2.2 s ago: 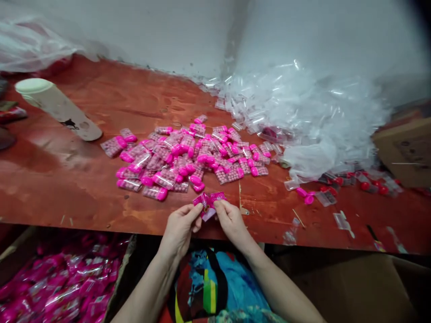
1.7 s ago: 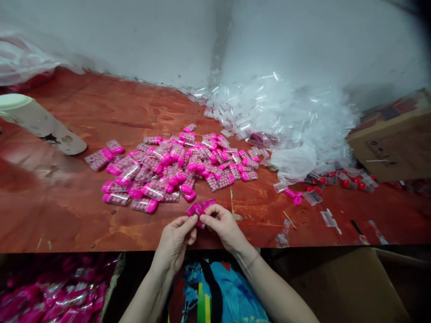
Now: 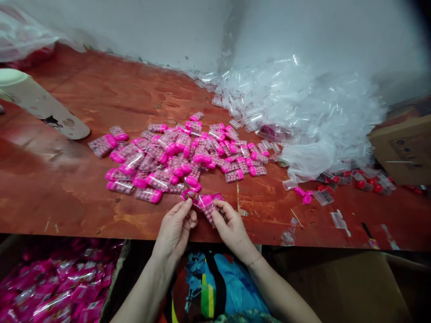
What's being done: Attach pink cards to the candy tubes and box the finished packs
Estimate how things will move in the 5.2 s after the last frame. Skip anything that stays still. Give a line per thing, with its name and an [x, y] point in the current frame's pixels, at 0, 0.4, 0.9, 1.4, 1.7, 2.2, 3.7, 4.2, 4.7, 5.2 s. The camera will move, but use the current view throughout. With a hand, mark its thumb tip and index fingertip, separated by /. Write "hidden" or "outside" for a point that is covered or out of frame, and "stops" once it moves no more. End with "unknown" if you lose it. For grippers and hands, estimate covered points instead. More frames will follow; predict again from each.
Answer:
pink printed card: [193, 197] [192, 198] [193, 200] [192, 203] [195, 203] [199, 205] [197, 206] [153, 217] hidden hidden
pink-capped candy tube: [209, 209] [207, 217] [210, 221] [207, 220] [207, 223] [210, 224] [204, 222] [164, 222] hidden hidden
left hand: [195, 200]/[194, 204] [202, 203]/[200, 214] [203, 209]/[208, 222] [202, 210]/[205, 227] [205, 214]/[208, 226] [208, 214]/[211, 226] [201, 210]/[204, 225] [163, 224]/[166, 233] unknown
right hand: [212, 211]/[209, 205] [211, 216]/[209, 202] [211, 217]/[208, 198] [209, 224]/[206, 212] [209, 223]/[205, 206] [212, 218]/[210, 206] [207, 230]/[204, 212] [226, 212]/[219, 203] [223, 215]/[223, 220] [215, 215]/[215, 205]

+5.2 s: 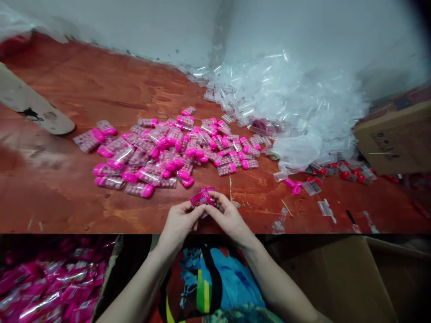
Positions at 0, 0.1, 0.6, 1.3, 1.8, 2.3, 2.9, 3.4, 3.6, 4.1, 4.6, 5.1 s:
pink printed card: [201, 198] [199, 199] [187, 201] [164, 195] [177, 195] [181, 198] [186, 201] [192, 203] [193, 206] [190, 200] [186, 199] [186, 200]
pink-capped candy tube: hidden hidden hidden hidden [198, 197] [201, 198] [204, 198] [207, 198] [204, 199] [208, 197] [206, 203] [203, 206]
left hand: [207, 204]/[202, 215] [206, 204]/[201, 217] [188, 200]/[187, 214] [164, 198]/[161, 202] [176, 197]/[175, 204] [183, 199]/[183, 206] [189, 204]/[191, 214] [192, 205]/[194, 221] [192, 205]/[194, 218] [191, 204]/[191, 216] [187, 200]/[189, 207] [186, 200]/[189, 212]
right hand: [206, 206]/[207, 197] [205, 203]/[203, 202] [196, 200]/[191, 195] [189, 177]/[184, 170] [189, 198]/[192, 188] [192, 203]/[196, 190] [197, 201]/[199, 190] [200, 206]/[201, 190] [193, 208]/[198, 191] [200, 202]/[205, 188] [207, 200]/[202, 198] [201, 204]/[201, 194]

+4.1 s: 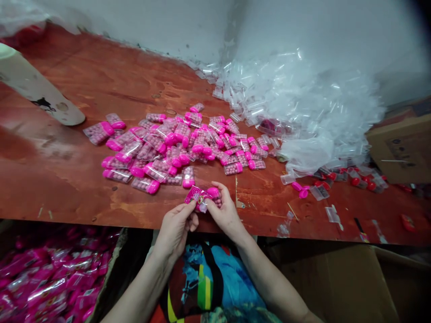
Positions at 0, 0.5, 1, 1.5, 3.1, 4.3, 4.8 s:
pink-capped candy tube: [214, 196] [213, 201] [209, 204] [206, 204] hidden hidden hidden
pink-capped candy tube: [188, 178] [188, 178] [188, 178] [188, 178] [183, 180] [223, 196] [213, 192]
left hand: [198, 201]/[197, 213] [194, 197]/[196, 205] [193, 197]/[195, 209] [205, 201]/[206, 217] unknown
right hand: [207, 200]/[212, 186] [214, 199]/[209, 196] [209, 202]/[207, 192] [203, 211]/[203, 191] [188, 180]/[181, 178] [215, 196]/[215, 190] [206, 194]/[205, 182]

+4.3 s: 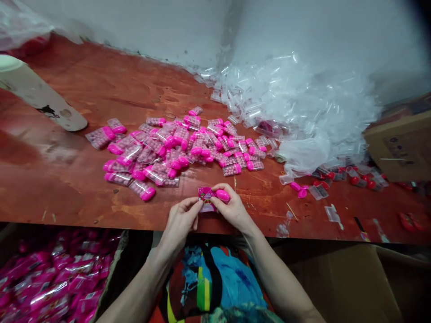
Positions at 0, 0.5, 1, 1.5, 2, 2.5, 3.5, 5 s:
pink-capped candy tube: [222, 196] [211, 193] [209, 187] [210, 191] [235, 188] [214, 196] [216, 203] [207, 215]
pink printed card: [205, 197] [197, 196] [182, 196] [184, 195] [179, 199] [195, 196] [190, 200] [194, 197]
pink printed card: hidden hidden hidden [194, 192] [226, 189] stops
left hand: [205, 201]/[202, 197] [197, 197]/[195, 202] [181, 196]/[182, 201] [187, 197]/[183, 204] [181, 199]/[178, 205] [198, 199]/[198, 208] [190, 195]/[186, 205] [203, 202]/[204, 214]
right hand: [213, 197]/[213, 191] [204, 195]/[204, 183] [208, 190]/[204, 178] [200, 195]/[208, 179] [231, 190]/[229, 181] [202, 202]/[207, 189] [213, 198]/[212, 196] [204, 212]/[199, 197]

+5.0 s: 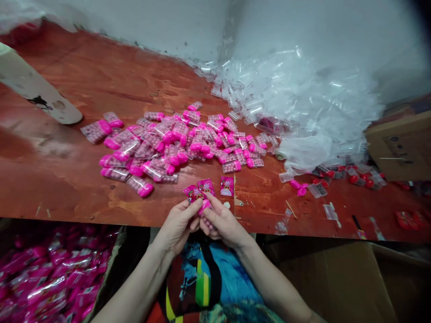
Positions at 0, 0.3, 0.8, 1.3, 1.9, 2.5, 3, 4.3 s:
pink-capped candy tube: [206, 212] [205, 209] [204, 210] [201, 208] [218, 198] [214, 195] [217, 200] [224, 201]
pink printed card: [193, 194] [191, 193] [190, 195] [188, 195] [187, 201] [196, 200] [200, 201] [197, 199]
left hand: [202, 199]/[203, 211] [201, 199]/[198, 217] [201, 202]/[199, 219] [199, 204]/[199, 221] [191, 196]/[186, 209] [198, 198]/[200, 211] [200, 200]/[202, 215] [193, 195]/[192, 210]
right hand: [203, 209]/[198, 194] [197, 217]/[202, 190] [200, 216]/[200, 195] [199, 215]/[198, 199] [217, 200]/[222, 185] [204, 207]/[216, 183] [212, 206]/[219, 185] [222, 206]/[226, 188]

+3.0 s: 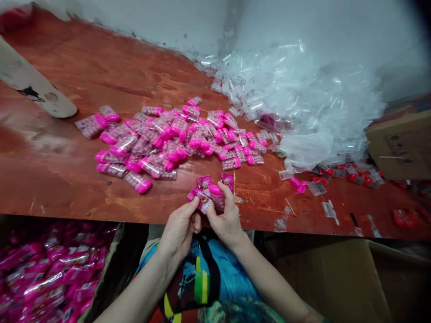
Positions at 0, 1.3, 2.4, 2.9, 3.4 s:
pink-capped candy tube: [216, 196] [224, 198] [210, 207] stops
pink printed card: [199, 198] [195, 195] [190, 198] stops
left hand: [199, 197]/[201, 212] [192, 192]/[191, 207] [206, 201]/[200, 226] [204, 203]/[204, 226] [204, 205]/[204, 226]
right hand: [211, 202]/[218, 182] [221, 203]/[225, 185] [206, 215]/[205, 191] [205, 213]/[203, 189] [204, 211]/[204, 191]

